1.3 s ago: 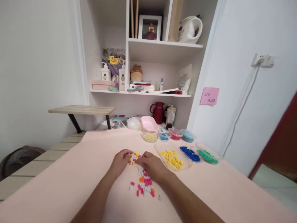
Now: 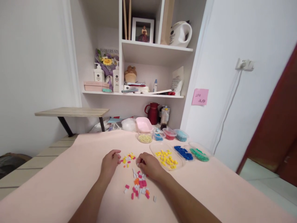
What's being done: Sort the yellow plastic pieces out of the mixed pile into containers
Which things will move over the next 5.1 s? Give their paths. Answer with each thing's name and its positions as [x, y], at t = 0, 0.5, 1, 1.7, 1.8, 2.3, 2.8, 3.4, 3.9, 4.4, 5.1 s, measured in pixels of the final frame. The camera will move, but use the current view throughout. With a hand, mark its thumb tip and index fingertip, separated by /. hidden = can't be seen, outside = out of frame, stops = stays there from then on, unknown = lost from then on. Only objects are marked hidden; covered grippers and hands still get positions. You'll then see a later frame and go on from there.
small cluster of yellow, pink and white plastic pieces: [127, 160] [127, 160] [127, 160] [127, 160] [127, 160] [127, 160] [127, 160] [127, 160] [131, 161] [135, 161] [139, 159]
small white plastic piece: [138, 165] [140, 155] [137, 162] hidden hidden hidden hidden hidden hidden hidden hidden
left hand: [118, 155]/[121, 153] [118, 154]/[121, 152] [117, 154]/[120, 152] [119, 157]/[123, 154] [119, 156]/[123, 153] [114, 155]/[117, 152] [115, 157]/[119, 156] [115, 159]/[120, 157] [110, 155]/[114, 152] [112, 155]/[116, 154] [113, 154]/[117, 153]
right hand: [141, 166]/[139, 166] [141, 155]/[141, 157] [141, 163]/[138, 163] [134, 169]/[128, 165] [133, 171]/[127, 168] [143, 164]/[136, 161] [155, 150]/[153, 151] [140, 160]/[132, 155] [117, 162]/[116, 162] [136, 156]/[133, 158] [146, 163]/[141, 155]

